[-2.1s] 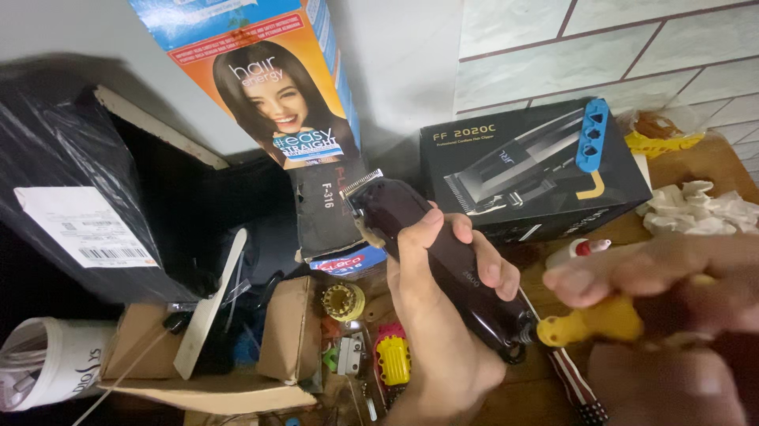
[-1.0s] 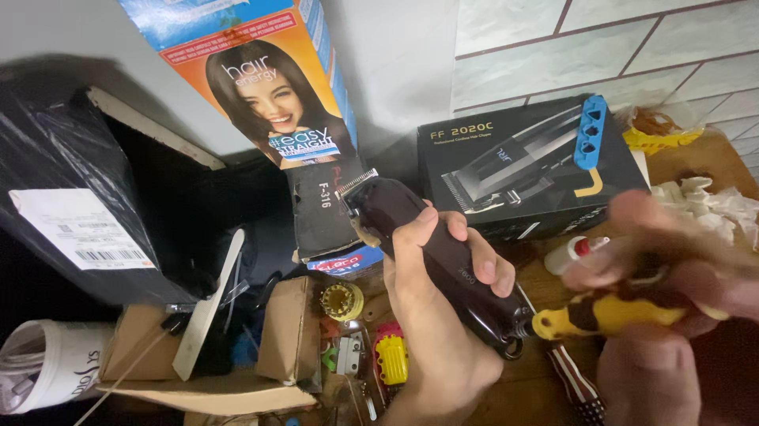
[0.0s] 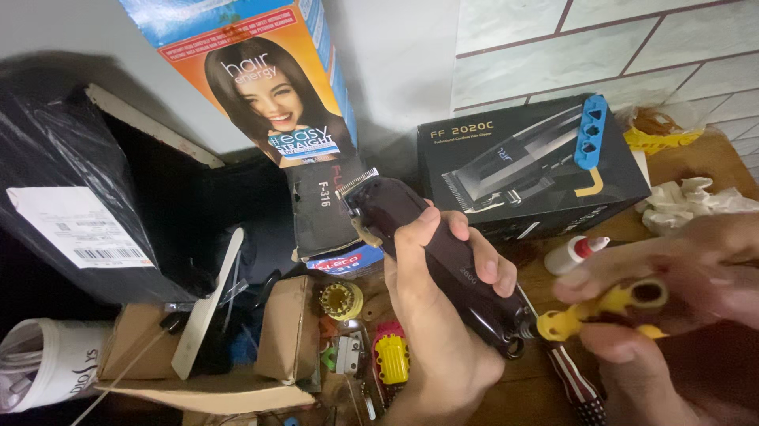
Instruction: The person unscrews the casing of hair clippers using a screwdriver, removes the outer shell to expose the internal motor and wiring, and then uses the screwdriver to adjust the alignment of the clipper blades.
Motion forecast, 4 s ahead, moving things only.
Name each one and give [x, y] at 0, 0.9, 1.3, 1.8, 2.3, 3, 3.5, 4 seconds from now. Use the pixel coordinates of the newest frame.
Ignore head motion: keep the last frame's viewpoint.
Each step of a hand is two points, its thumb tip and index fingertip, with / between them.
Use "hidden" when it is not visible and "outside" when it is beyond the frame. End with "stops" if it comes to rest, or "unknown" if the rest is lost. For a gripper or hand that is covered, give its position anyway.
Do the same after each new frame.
cordless hair clipper body: [432, 259] [431, 259] [432, 259] [432, 259] [432, 259] [427, 259] [414, 261] [416, 260]
maroon clipper outer shell: [447, 258] [446, 257] [448, 258] [448, 258] [447, 258] [439, 259] [429, 262] [430, 261]
small yellow screwdriver: [602, 310] [608, 297] [617, 308] [620, 316] [614, 288] [618, 301] [635, 277] [641, 283]
left hand: [424, 215]/[438, 228] [421, 212]/[447, 231] [423, 212]/[447, 230] [424, 214]/[446, 229] [421, 212]/[444, 227] [416, 214]/[428, 221] [401, 219]/[418, 224] [402, 217]/[419, 220]
right hand: [591, 298]/[623, 285] [646, 272]/[648, 217] [592, 295]/[659, 227] [639, 289]/[673, 239] [619, 311]/[689, 244] [636, 288]/[699, 219] [652, 270]/[693, 193] [672, 280]/[700, 212]

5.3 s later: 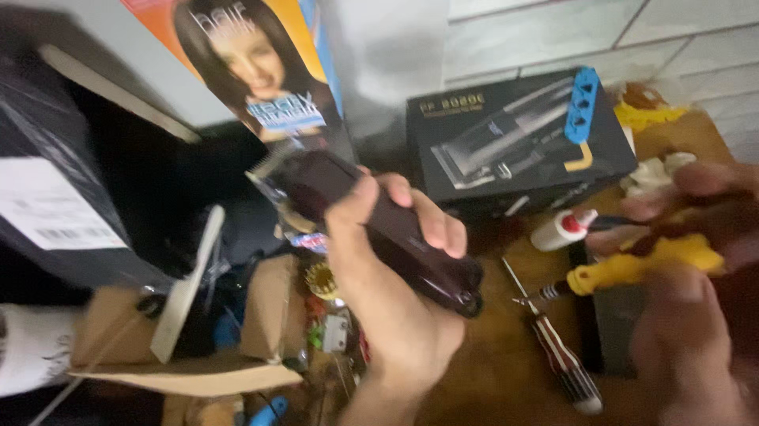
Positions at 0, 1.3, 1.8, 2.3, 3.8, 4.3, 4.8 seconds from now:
cordless hair clipper body: [368, 234] [292, 236] [288, 233] [297, 224] [324, 226] [323, 219] [317, 223]
maroon clipper outer shell: [389, 230] [310, 227] [308, 223] [328, 221] [348, 222] [353, 218] [347, 219]
small yellow screwdriver: [623, 269] hidden hidden [560, 278] [560, 278] [573, 283] [598, 275]
left hand: [356, 182]/[389, 197] [273, 198]/[327, 228] [263, 193]/[313, 210] [296, 177]/[327, 181] [322, 177]/[344, 179] [340, 173]/[371, 190] [329, 173]/[364, 193]
right hand: [676, 268]/[701, 202] [524, 325]/[522, 325] [514, 324]/[509, 302] [531, 305]/[499, 265] [521, 305]/[496, 266] [546, 328]/[503, 272] [554, 312]/[522, 258]

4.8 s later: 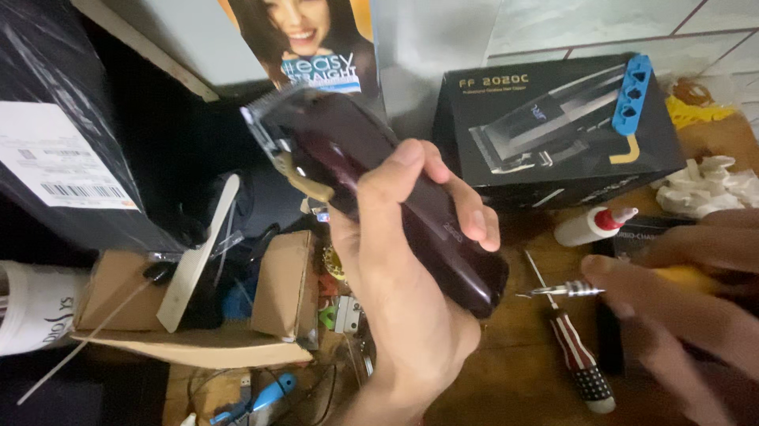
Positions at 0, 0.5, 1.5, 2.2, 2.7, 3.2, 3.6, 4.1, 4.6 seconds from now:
cordless hair clipper body: [377, 204] [346, 199] [350, 210] [467, 194] [452, 198] [439, 201] [444, 209] [372, 199] [336, 217]
maroon clipper outer shell: [410, 201] [380, 198] [397, 206] [499, 189] [486, 196] [502, 211] [567, 213] [573, 295] [502, 385]
small yellow screwdriver: [658, 282] hidden hidden [630, 349] [597, 354] [587, 372] [604, 364] [649, 379] [540, 425]
left hand: [398, 149]/[430, 174] [371, 149]/[420, 190] [378, 155]/[419, 180] [416, 230]/[415, 156] [439, 219]/[362, 181] [464, 260]/[359, 210] [439, 248]/[344, 213] [224, 157]/[387, 188] [171, 188]/[353, 173]
right hand: [601, 316]/[574, 258] [533, 336]/[524, 288] [534, 321]/[535, 323] [513, 302]/[551, 229] [503, 297]/[548, 234] [498, 302]/[564, 251] [531, 294]/[581, 239] [605, 332]/[595, 318] [521, 395]/[525, 367]

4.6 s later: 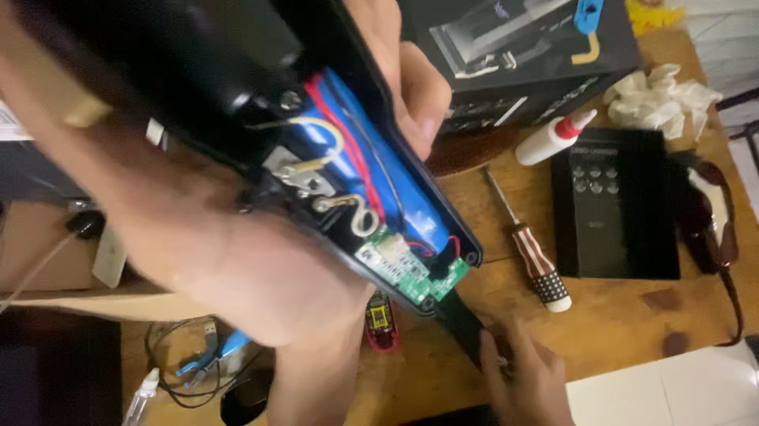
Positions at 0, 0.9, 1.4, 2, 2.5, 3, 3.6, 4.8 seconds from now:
cordless hair clipper body: [279, 112] [355, 156] [374, 181] [363, 175] [271, 91] [327, 85] [372, 124] [362, 112]
maroon clipper outer shell: [467, 331] hidden hidden hidden [425, 314] [425, 314] [427, 328] [429, 292]
left hand: [5, 51]/[298, 36] [92, 120]/[254, 79] [109, 116]/[241, 76] [83, 105]/[213, 55] [26, 40]/outside outside outside/[409, 53] [226, 11]/[335, 4]
right hand: [486, 338]/[490, 312] [477, 337]/[480, 328] [455, 348]/[457, 344] [440, 307]/[433, 305] [433, 280]/[435, 267] [450, 255]/[455, 250] [425, 319]/[428, 304] [415, 323]/[448, 298]

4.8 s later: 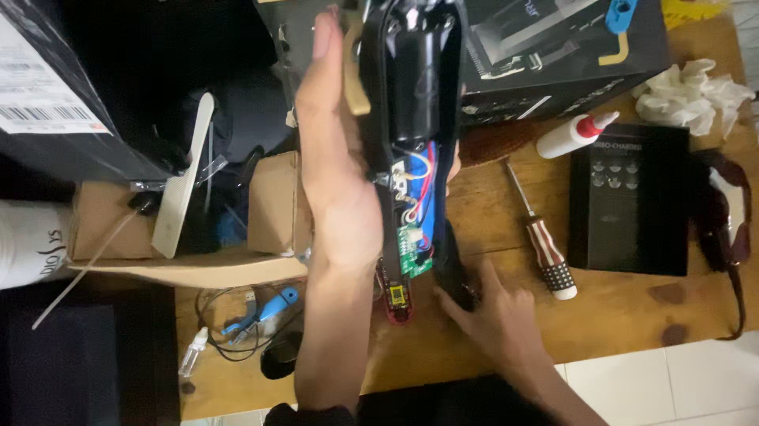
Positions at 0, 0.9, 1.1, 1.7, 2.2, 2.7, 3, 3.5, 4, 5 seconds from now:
cordless hair clipper body: [409, 130] [405, 271] [439, 289] [452, 307] [451, 319] [448, 328] [453, 335] [464, 306] [476, 308] [459, 310]
maroon clipper outer shell: [453, 266] [440, 222] stops
small yellow screwdriver: hidden [528, 296] [523, 291] [509, 276] [497, 263] [489, 261] [488, 262] hidden hidden [509, 260]
left hand: [314, 63]/[389, 39] [343, 230]/[424, 235] [388, 253]/[461, 278] [394, 254]/[467, 305] [393, 273]/[480, 291] [386, 278]/[478, 324] [398, 282]/[484, 337] [420, 274]/[488, 274] [433, 268]/[495, 267] [464, 279]/[452, 267]
right hand: [439, 293]/[470, 273] [485, 287]/[495, 278] [543, 271]/[537, 298] [516, 265]/[513, 274] [488, 264]/[490, 230] [483, 266]/[486, 233] [481, 269]/[483, 234] [486, 264]/[495, 232] [488, 264]/[499, 234] [522, 264]/[539, 225]

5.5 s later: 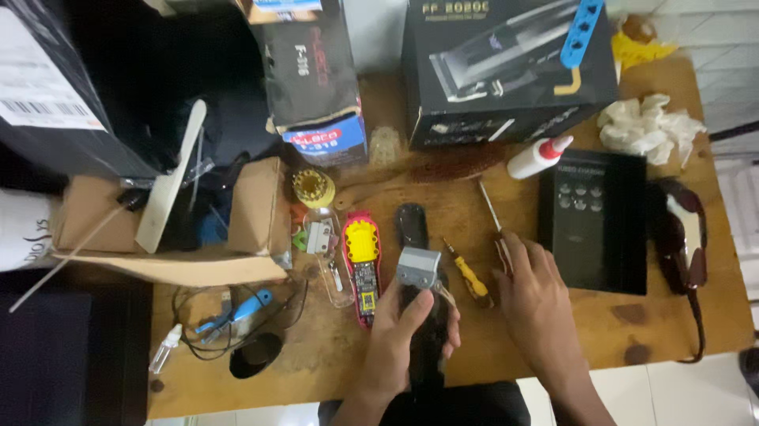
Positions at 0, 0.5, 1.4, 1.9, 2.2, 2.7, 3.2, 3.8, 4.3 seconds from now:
cordless hair clipper body: [423, 319] [422, 305] [410, 308] [433, 317] [430, 318] [433, 317] [423, 316] [399, 328] [399, 326]
American flag pattern screwdriver: [503, 246] [518, 243] [523, 343] [504, 302] [499, 314] [510, 308] [524, 306] [517, 336] [517, 336]
left hand: [429, 293]/[437, 287] [439, 288]/[433, 266] [417, 293]/[421, 251] [437, 303]/[432, 267] [439, 309]/[421, 266] [433, 308]/[436, 269] [421, 303]/[433, 271] [406, 310]/[410, 275] [407, 310]/[408, 268]
right hand: [498, 274]/[507, 233] [520, 262]/[526, 227] [534, 363]/[518, 330] [471, 313]/[474, 293] [454, 322]/[468, 307] [461, 321]/[471, 312] [504, 322]/[500, 305] [519, 359]/[533, 345] [517, 357]/[525, 328]

